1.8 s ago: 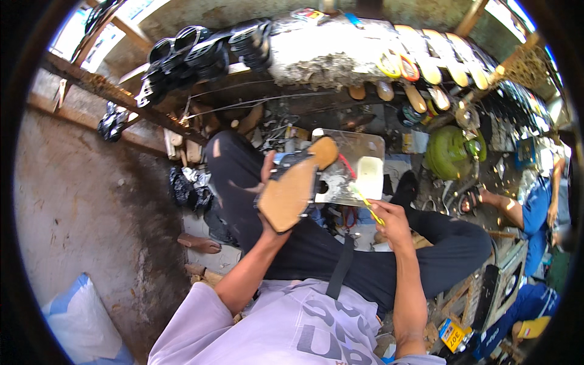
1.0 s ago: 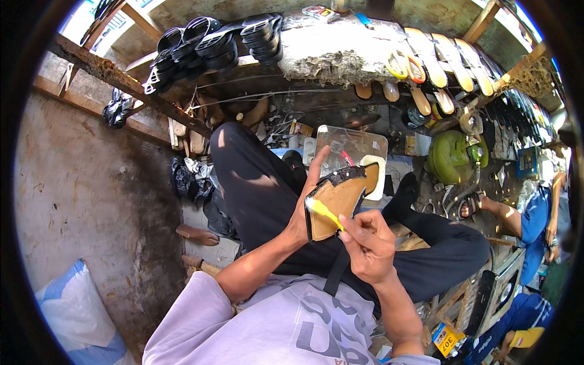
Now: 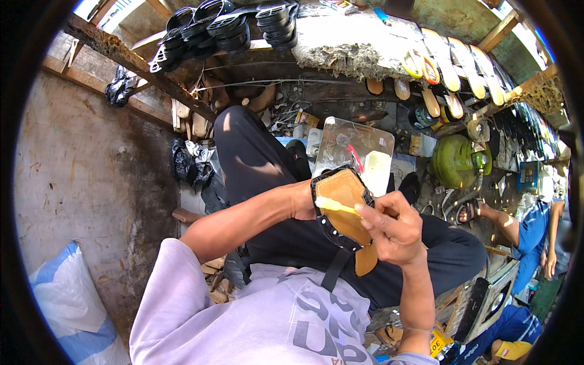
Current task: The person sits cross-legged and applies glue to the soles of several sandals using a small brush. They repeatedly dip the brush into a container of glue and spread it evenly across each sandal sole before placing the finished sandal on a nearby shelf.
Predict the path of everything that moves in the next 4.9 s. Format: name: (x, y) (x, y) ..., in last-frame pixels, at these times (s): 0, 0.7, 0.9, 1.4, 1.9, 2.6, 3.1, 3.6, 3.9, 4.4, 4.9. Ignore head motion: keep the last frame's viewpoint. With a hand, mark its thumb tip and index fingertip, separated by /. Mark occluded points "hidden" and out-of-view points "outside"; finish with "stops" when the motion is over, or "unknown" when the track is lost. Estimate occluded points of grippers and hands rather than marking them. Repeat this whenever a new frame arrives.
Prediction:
yellow toothbrush: (341, 207) (375, 198) (370, 179) (383, 170) (390, 177) (373, 122) (367, 111) (361, 102) (402, 167) (387, 187) (378, 190)
tan-soled black sandal: (347, 214) (340, 176) (341, 166) (333, 174) (328, 168) (344, 104) (343, 79) stops
left hand: (355, 200)/(367, 195) (338, 171)/(352, 156) (323, 154)/(324, 122) (325, 171)/(306, 130) (298, 147)/(316, 131) (259, 111)/(278, 108) (264, 110)/(281, 108) (269, 109)/(283, 106) (222, 47)/(228, 37) (234, 13)/(222, 14) (210, 5)/(204, 12)
right hand: (364, 218)/(354, 205) (383, 212)/(380, 195) (372, 204)/(375, 187) (381, 186)/(385, 172) (385, 186)/(382, 171) (360, 136)/(360, 127) (351, 83)/(354, 88) (347, 108)/(349, 108) (391, 176)/(399, 163) (390, 194)/(391, 188) (378, 200)/(379, 192)

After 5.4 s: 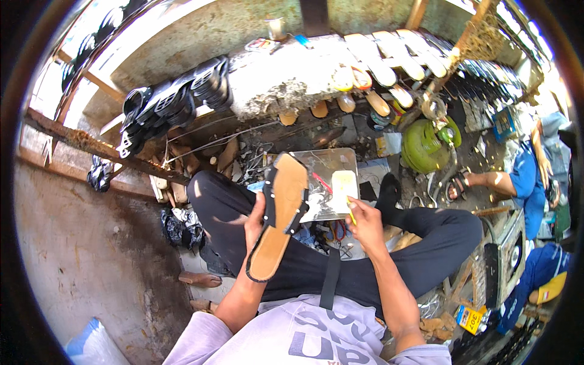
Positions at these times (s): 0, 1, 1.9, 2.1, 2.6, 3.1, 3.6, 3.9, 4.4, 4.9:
yellow toothbrush: (349, 209) (313, 230) (338, 218) (339, 222) (309, 251) (315, 210) (356, 208) (326, 223) (306, 237) (303, 248)
tan-soled black sandal: (278, 214) (296, 239) (304, 239) (302, 239) (299, 237) (279, 218) (266, 216) (291, 201) (298, 199) (308, 215)
left hand: (256, 193)/(283, 184) (277, 212)/(306, 209) (273, 225)/(305, 218) (277, 229)/(305, 219) (276, 214)/(309, 214) (261, 201)/(281, 191) (239, 206)/(267, 191) (252, 196)/(284, 180) (257, 194)/(291, 174) (294, 201)/(294, 192)
right hand: (350, 209)/(345, 201) (335, 244)/(325, 228) (344, 242)/(345, 221) (348, 243)/(352, 221) (330, 260)/(320, 244) (334, 228)/(328, 213) (358, 216)/(356, 205) (337, 239)/(329, 224) (322, 255)/(313, 234) (326, 261)/(311, 247)

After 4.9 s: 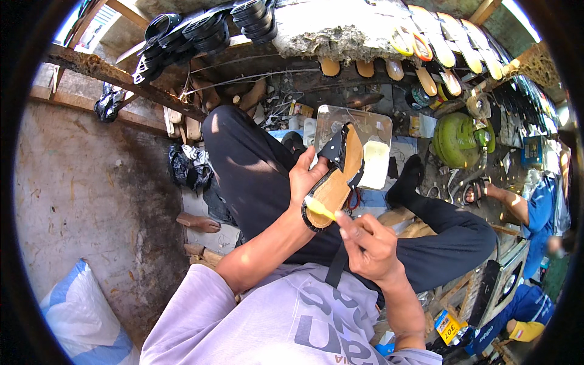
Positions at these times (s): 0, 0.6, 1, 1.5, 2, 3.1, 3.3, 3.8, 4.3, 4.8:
yellow toothbrush: (327, 213) (351, 203) (374, 175) (371, 172) (351, 196) (392, 183) (389, 169) (382, 163) (369, 195) (351, 199)
tan-soled black sandal: (335, 176) (325, 182) (290, 147) (317, 189) (332, 205) (339, 210) (341, 210) (321, 208) (317, 188) (337, 201)
left hand: (324, 157)/(325, 147) (314, 163)/(332, 163) (291, 168)/(290, 169) (286, 176)/(290, 191) (308, 198)/(308, 213) (315, 211)/(307, 225) (318, 213)/(309, 224) (299, 177)/(312, 186) (290, 185)/(302, 168) (313, 209)/(323, 182)
right hand: (347, 232)/(337, 214) (370, 215)/(362, 200) (380, 192)/(378, 177) (380, 196)/(374, 173) (368, 215)/(363, 193) (393, 207)/(399, 180) (391, 201)/(396, 174) (384, 179)/(384, 167) (375, 196)/(368, 187) (361, 220)/(358, 200)

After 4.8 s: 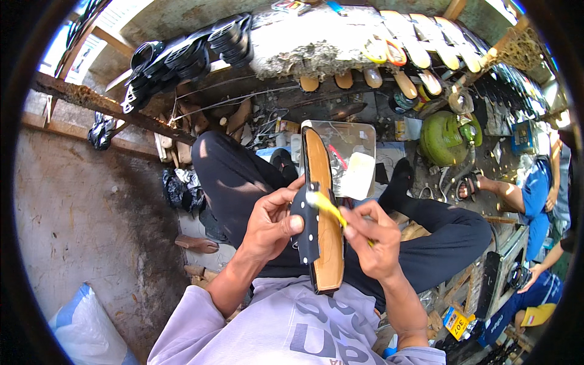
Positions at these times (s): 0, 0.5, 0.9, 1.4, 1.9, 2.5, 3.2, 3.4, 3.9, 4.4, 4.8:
yellow toothbrush: (334, 211) (334, 249) (332, 231) (325, 251) (358, 184) (310, 212) (321, 208) (309, 227) (313, 207) (343, 194) (329, 188)
tan-soled black sandal: (320, 214) (315, 216) (317, 217) (307, 215) (272, 172) (308, 174) (329, 201) (328, 199) (331, 216) (315, 182) (309, 181)
left hand: (297, 223)/(306, 198) (289, 202)/(301, 185) (293, 214)/(304, 193) (277, 196)/(294, 185) (245, 193)/(262, 163) (307, 176)/(276, 136) (331, 196)/(325, 152) (332, 201)/(335, 160) (334, 204)/(349, 193) (315, 181)/(322, 151) (311, 182)/(282, 143)
right hand: (346, 230)/(340, 211) (356, 255)/(348, 240) (350, 236)/(342, 218) (347, 249)/(340, 236) (363, 201)/(363, 187) (327, 225)/(321, 206) (337, 227)/(328, 212) (334, 234)/(322, 222) (342, 220)/(326, 206) (358, 214)/(348, 198) (341, 209)/(337, 192)

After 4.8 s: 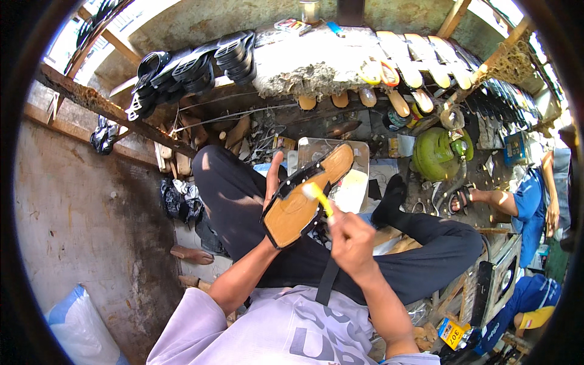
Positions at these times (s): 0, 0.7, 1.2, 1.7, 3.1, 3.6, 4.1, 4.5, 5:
yellow toothbrush: (324, 202) (357, 216) (343, 186) (373, 200) (365, 185) (364, 196) (351, 202) (345, 183) (336, 204)
tan-soled black sandal: (306, 195) (300, 206) (307, 159) (270, 103) stops
tan-soled black sandal: (152, 66) (152, 66) (152, 66) (152, 66) (154, 63) (133, 70) (275, 190) (313, 215) (311, 222)
left hand: (308, 196)/(280, 158) (268, 175)/(292, 169) (311, 200)/(301, 179) (264, 105)/(263, 99) (165, 66)/(159, 70) (142, 62)/(139, 67) (252, 165)/(279, 158) (291, 191)/(318, 192) (294, 196)/(317, 195)
right hand: (335, 221)/(332, 205) (350, 214)/(343, 199) (322, 198)/(323, 190) (362, 209)/(361, 201) (365, 195)/(367, 187) (367, 202)/(366, 196) (359, 204)/(353, 195) (349, 211)/(351, 189) (352, 227)/(349, 207)

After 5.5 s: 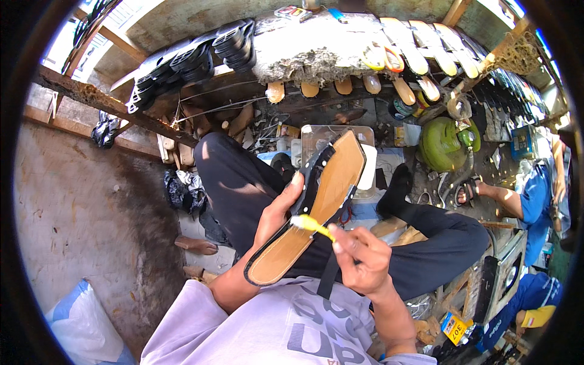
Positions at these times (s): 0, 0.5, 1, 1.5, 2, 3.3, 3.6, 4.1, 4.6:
yellow toothbrush: (318, 228) (364, 187) (329, 197) (368, 180) (322, 204) (322, 237) (368, 175) (361, 197) (325, 210)
tan-soled black sandal: (310, 206) (315, 214) (294, 188) (272, 183) (310, 165) (324, 208) (286, 180) (283, 190) (308, 216)
left hand: (291, 179)/(322, 180) (303, 184)/(333, 195) (274, 165)/(301, 157) (248, 172)/(271, 158) (257, 162)/(296, 144) (310, 185)/(327, 187) (298, 197)/(303, 192) (254, 179)/(266, 184) (279, 213)/(281, 225)
right hand: (339, 243)/(334, 223) (363, 219)/(368, 196) (343, 217)/(338, 204) (372, 194)/(371, 185) (335, 222)/(330, 201) (347, 238)/(334, 225) (372, 189)/(371, 176) (366, 194)/(358, 185) (352, 218)/(341, 201)

